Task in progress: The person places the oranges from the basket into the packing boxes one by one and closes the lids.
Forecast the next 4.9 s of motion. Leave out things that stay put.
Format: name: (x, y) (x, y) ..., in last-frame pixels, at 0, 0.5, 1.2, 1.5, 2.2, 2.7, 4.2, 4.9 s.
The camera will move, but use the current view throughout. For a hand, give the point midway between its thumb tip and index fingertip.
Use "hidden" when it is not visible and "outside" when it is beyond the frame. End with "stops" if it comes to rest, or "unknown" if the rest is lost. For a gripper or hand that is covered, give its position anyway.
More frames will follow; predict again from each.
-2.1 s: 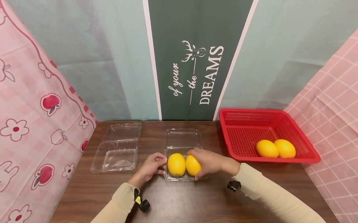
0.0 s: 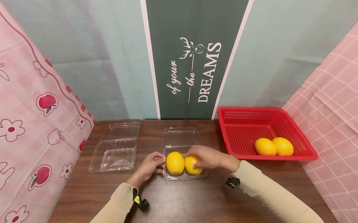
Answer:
left hand: (168, 160) (168, 160) (168, 160) (168, 160) (168, 157) (165, 150) (168, 145) (167, 142)
right hand: (193, 164) (192, 164) (192, 160) (192, 156) (196, 146) (201, 142) stops

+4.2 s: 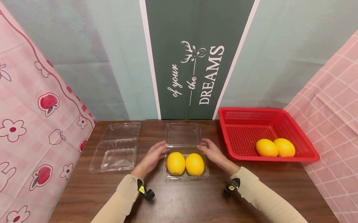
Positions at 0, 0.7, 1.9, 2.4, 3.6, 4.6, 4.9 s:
left hand: (169, 145) (168, 143) (166, 141) (167, 143) (168, 160) (169, 169) (170, 173)
right hand: (204, 145) (205, 142) (210, 139) (212, 138) (214, 159) (212, 169) (211, 172)

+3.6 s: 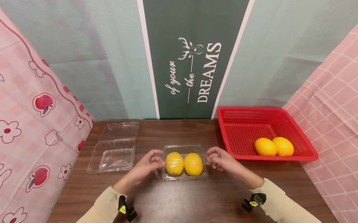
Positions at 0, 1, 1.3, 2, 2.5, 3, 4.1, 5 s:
left hand: (166, 160) (167, 170) (168, 173) (168, 178) stops
right hand: (212, 159) (211, 168) (209, 172) (210, 179) stops

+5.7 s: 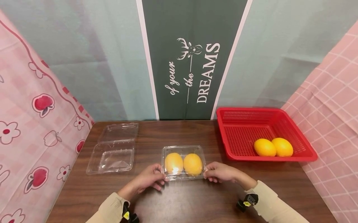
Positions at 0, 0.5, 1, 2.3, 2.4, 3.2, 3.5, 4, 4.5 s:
orange: (192, 165) (192, 162) (192, 158) (191, 154) (192, 153) (193, 147) (193, 144) (195, 138) (195, 131)
orange: (174, 164) (174, 162) (174, 158) (174, 152) (174, 152) (176, 146) (177, 143) (179, 136) (180, 130)
clear plastic clamshell box: (184, 163) (184, 160) (183, 156) (183, 151) (183, 151) (184, 145) (185, 143) (187, 135) (187, 130)
left hand: (168, 178) (168, 176) (168, 170) (171, 157) (171, 157) (174, 150) (175, 146) (177, 138) (178, 132)
right hand: (210, 180) (209, 176) (207, 172) (202, 156) (202, 155) (201, 150) (202, 147) (204, 139) (204, 134)

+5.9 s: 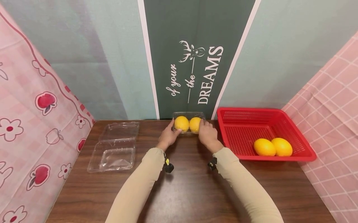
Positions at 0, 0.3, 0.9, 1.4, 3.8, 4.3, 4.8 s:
left hand: (180, 125) (181, 125) (177, 125) (172, 126) unknown

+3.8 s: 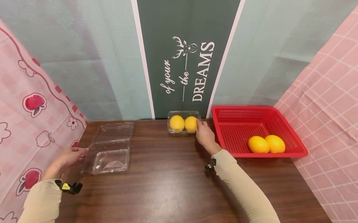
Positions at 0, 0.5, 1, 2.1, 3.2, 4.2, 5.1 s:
clear plastic clamshell box: hidden hidden (114, 150) (133, 151) (147, 153) (147, 148) (147, 148)
right hand: (200, 124) (201, 125) (201, 125) (200, 125) (201, 125) (214, 107) (247, 106)

